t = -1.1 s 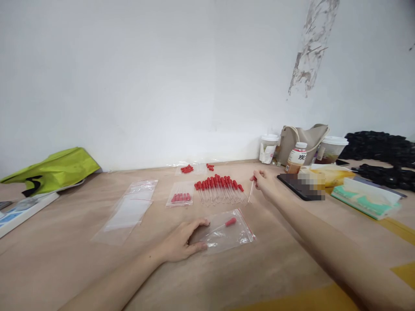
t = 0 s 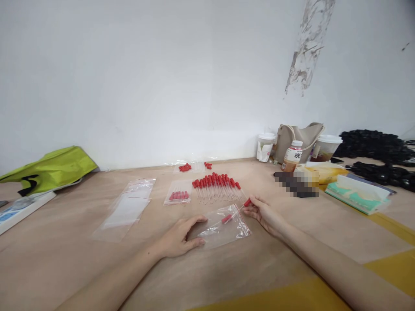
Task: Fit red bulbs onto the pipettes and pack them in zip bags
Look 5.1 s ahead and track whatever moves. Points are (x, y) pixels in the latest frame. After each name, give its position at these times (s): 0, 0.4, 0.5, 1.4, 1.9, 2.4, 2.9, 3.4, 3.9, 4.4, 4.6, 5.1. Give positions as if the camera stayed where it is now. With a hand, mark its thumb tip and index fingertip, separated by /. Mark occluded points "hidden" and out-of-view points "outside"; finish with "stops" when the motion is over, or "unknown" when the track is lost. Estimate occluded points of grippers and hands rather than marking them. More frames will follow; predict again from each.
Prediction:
pipette with red bulb: (242, 208) (229, 223) (227, 223) (220, 219) stops
pipette with red bulb: (241, 190) (241, 190) (241, 190) (242, 189) (250, 201) (239, 210) (231, 221) (225, 223) stops
pipette with red bulb: hidden hidden hidden hidden hidden hidden (236, 188) (236, 188) (235, 186) (240, 182) (249, 189) (245, 209)
left hand: (203, 242)/(208, 220) (204, 242)/(209, 220) (204, 242)/(209, 220) (202, 242)/(214, 229) (202, 241)/(214, 227) (202, 239)/(213, 225) (202, 239)/(215, 233) (201, 239)/(214, 233) (202, 242)/(213, 233) (202, 242)/(214, 231) (202, 242)/(215, 229) (201, 242)/(208, 214)
right hand: (250, 197)/(252, 201) (240, 220)/(240, 217) (236, 222)/(239, 219) (242, 189)/(242, 186) (248, 196)/(254, 187) (244, 203)/(246, 201) (233, 220)/(238, 219) (237, 214)/(237, 217) (233, 186)/(237, 185) (236, 176)/(240, 181) (245, 183)/(247, 181) (248, 198)/(253, 198)

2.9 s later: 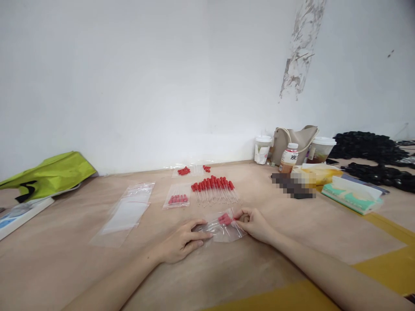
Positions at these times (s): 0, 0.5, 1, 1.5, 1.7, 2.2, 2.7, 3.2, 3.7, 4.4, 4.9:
pipette with red bulb: (233, 191) (233, 191) (233, 189) (238, 185) (246, 192) (243, 212) (245, 213) (234, 223) (225, 231) (222, 232) (222, 232)
pipette with red bulb: hidden hidden hidden hidden hidden hidden (234, 192) (234, 192) (234, 192) (234, 192) (242, 183)
left hand: (201, 243)/(214, 236) (200, 242)/(213, 236) (201, 245)/(212, 236) (201, 245)/(213, 234) (202, 246)/(213, 232) (201, 245)/(207, 217) (201, 247)/(203, 214) (201, 243)/(206, 219) (202, 245)/(207, 221) (201, 241)/(207, 235) (201, 242)/(212, 230)
right hand: (231, 223)/(236, 222) (235, 216)/(235, 219) (231, 189)/(236, 188) (234, 179)/(238, 183) (242, 186)/(245, 184) (246, 200)/(251, 200) (248, 203)/(251, 205) (239, 224)/(241, 220) (233, 222)/(238, 226) (237, 191)/(239, 190) (240, 183)/(241, 175)

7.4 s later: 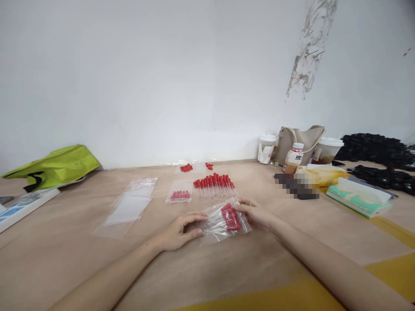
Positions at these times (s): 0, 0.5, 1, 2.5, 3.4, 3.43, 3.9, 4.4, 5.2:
clear zip bag: (224, 221) (250, 182) (247, 186) stops
clear zip bag: (128, 207) (128, 207) (128, 200) (215, 219) (216, 218) stops
pipette with red bulb: (234, 190) (234, 190) (234, 190) (242, 193) (238, 205) (238, 206) (238, 214) (229, 216) (224, 223)
right hand: (233, 208)/(234, 207) (261, 182)/(261, 179) (258, 189)/(267, 189) (246, 178)/(251, 178) (246, 197)/(251, 196) (245, 198)/(250, 197) (239, 216)/(239, 211) (238, 216)/(236, 210) (235, 221)/(235, 221)

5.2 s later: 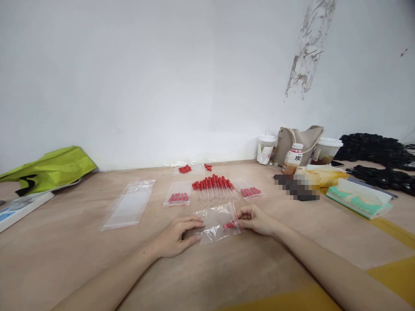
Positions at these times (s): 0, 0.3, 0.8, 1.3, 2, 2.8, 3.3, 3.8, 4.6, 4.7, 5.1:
pipette with red bulb: hidden (233, 190) (233, 190) (233, 188) (249, 195) (235, 216) (224, 224) stops
pipette with red bulb: hidden hidden hidden hidden (235, 190) (235, 190) (235, 190) (235, 190) (241, 184) (246, 183) (250, 201)
left hand: (199, 238)/(207, 226) (199, 238)/(207, 228) (200, 238)/(207, 234) (201, 239)/(207, 238) (201, 238)/(206, 237) (200, 237)/(207, 220) (201, 237)/(207, 222) (201, 237)/(208, 228) stops
right hand: (235, 224)/(235, 224) (237, 207)/(236, 216) (231, 188)/(233, 185) (229, 189)/(231, 187) (249, 191)/(248, 183) (242, 217)/(240, 213) (232, 226)/(233, 221) (234, 216)/(233, 214) (237, 183)/(237, 178) (244, 182)/(243, 174) (247, 198)/(253, 189)

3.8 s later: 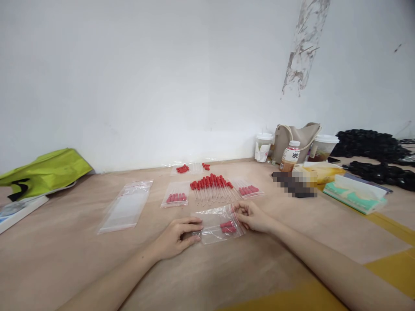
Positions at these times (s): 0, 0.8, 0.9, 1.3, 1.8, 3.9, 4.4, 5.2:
pipette with red bulb: (233, 189) (238, 183) (244, 182) (248, 200) (245, 204) (220, 222) (220, 222) hidden
pipette with red bulb: hidden hidden hidden (228, 188) (228, 188) hidden (241, 202) (222, 216)
right hand: (232, 216)/(232, 214) (235, 181)/(235, 177) (242, 181)/(241, 173) (245, 197)/(251, 188) (245, 199)/(248, 197) unknown

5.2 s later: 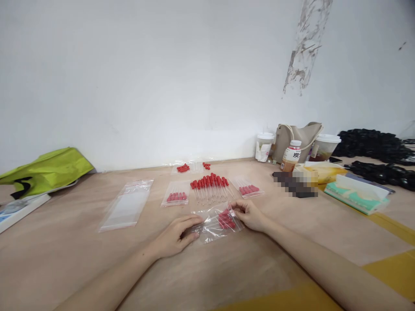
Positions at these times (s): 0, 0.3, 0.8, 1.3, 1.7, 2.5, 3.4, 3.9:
clear zip bag: (217, 222) (217, 222) (218, 223) (218, 223) (218, 223) (216, 223) (217, 223) (225, 214)
pipette with red bulb: (228, 187) (228, 187) (228, 187) (244, 190) (243, 201) (230, 212) (218, 221) hidden
left hand: (198, 234)/(206, 221) (198, 234)/(208, 224) (198, 235)/(209, 222) (197, 235)/(209, 221) (197, 235)/(209, 221) (196, 234)/(202, 216) (197, 234)/(205, 221) (194, 219)/(195, 210)
right hand: (229, 211)/(227, 212) (233, 203)/(233, 204) (228, 186)/(231, 181) (241, 186)/(247, 176) (242, 195)/(251, 191) (234, 213)/(234, 209) (230, 205)/(234, 211) (237, 198)/(234, 201)

